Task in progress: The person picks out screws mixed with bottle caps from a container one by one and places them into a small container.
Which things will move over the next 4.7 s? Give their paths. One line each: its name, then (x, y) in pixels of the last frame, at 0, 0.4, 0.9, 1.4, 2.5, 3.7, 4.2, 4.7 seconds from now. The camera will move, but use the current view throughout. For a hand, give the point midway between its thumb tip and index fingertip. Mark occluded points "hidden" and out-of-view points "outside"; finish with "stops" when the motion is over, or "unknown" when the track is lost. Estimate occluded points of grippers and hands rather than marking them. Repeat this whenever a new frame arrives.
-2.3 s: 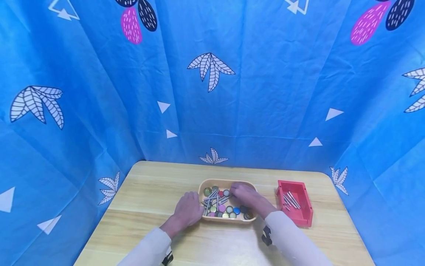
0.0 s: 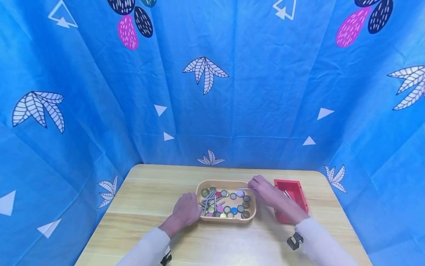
long silver screw: (244, 189) (258, 187) (269, 188) (281, 191) (284, 192) (285, 195) stops
right hand: (247, 190) (258, 189) (272, 191) (285, 195) (288, 195) (287, 192) (274, 184) (247, 184)

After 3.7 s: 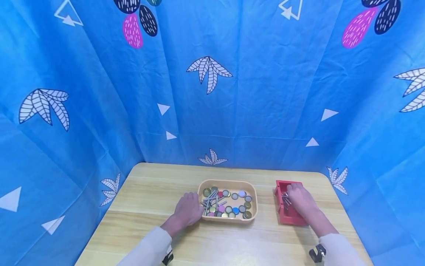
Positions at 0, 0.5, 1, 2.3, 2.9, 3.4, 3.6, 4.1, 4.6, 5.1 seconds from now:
silver screw: (223, 203) (223, 203) (223, 203) (223, 203) (223, 202) (223, 202) (223, 202) (231, 200) (245, 194) (263, 191)
right hand: (290, 193) (277, 185) (249, 185) (220, 203) (219, 204) (220, 200) (221, 200) (234, 202) (247, 195) (264, 194)

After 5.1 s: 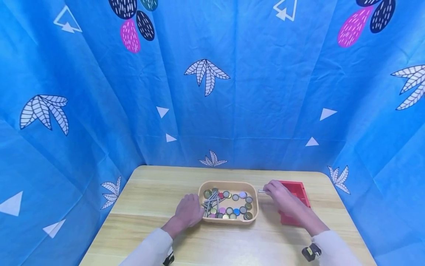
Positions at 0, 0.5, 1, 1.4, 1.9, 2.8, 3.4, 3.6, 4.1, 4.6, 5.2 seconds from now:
silver screw: (263, 191) (279, 191) (288, 196) (288, 197) (288, 200) (288, 200) hidden hidden hidden hidden hidden
right hand: (264, 195) (278, 194) (289, 196) (290, 198) (287, 202) (287, 204) (285, 195) (280, 191) (258, 187) (238, 192) (222, 198)

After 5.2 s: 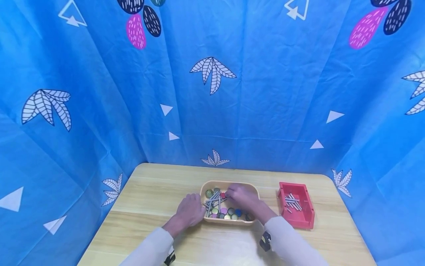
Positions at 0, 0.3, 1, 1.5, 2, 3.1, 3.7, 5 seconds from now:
silver screw: (224, 199) (224, 199) (224, 199) (222, 200) (222, 200) (225, 201) (236, 197) (265, 191)
right hand: (224, 198) (221, 198) (218, 204) (217, 208) (220, 207) (233, 200) (243, 195) (275, 198)

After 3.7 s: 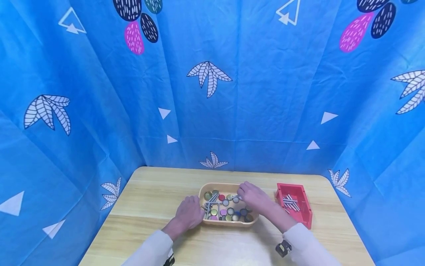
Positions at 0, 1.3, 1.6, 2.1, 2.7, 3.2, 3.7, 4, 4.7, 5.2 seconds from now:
silver screw: (234, 197) (263, 191) (269, 192) (277, 194) (283, 196) (287, 196) (288, 199) (288, 199) hidden hidden
right hand: (240, 195) (272, 198) (275, 198) (282, 198) (290, 201) (294, 202) (292, 206) (290, 209) (289, 204) (281, 194)

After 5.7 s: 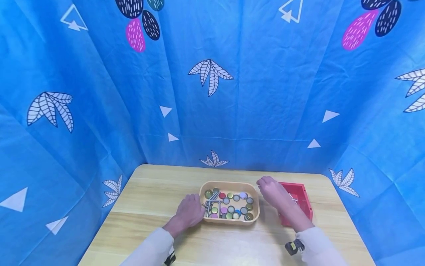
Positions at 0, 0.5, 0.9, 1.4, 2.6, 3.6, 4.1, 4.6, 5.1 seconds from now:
long silver screw: (219, 209) (219, 209) (219, 209) (219, 209) (218, 210) (217, 210) (219, 208) (221, 206) (224, 198)
right hand: (256, 186) (240, 194) (227, 200) unknown

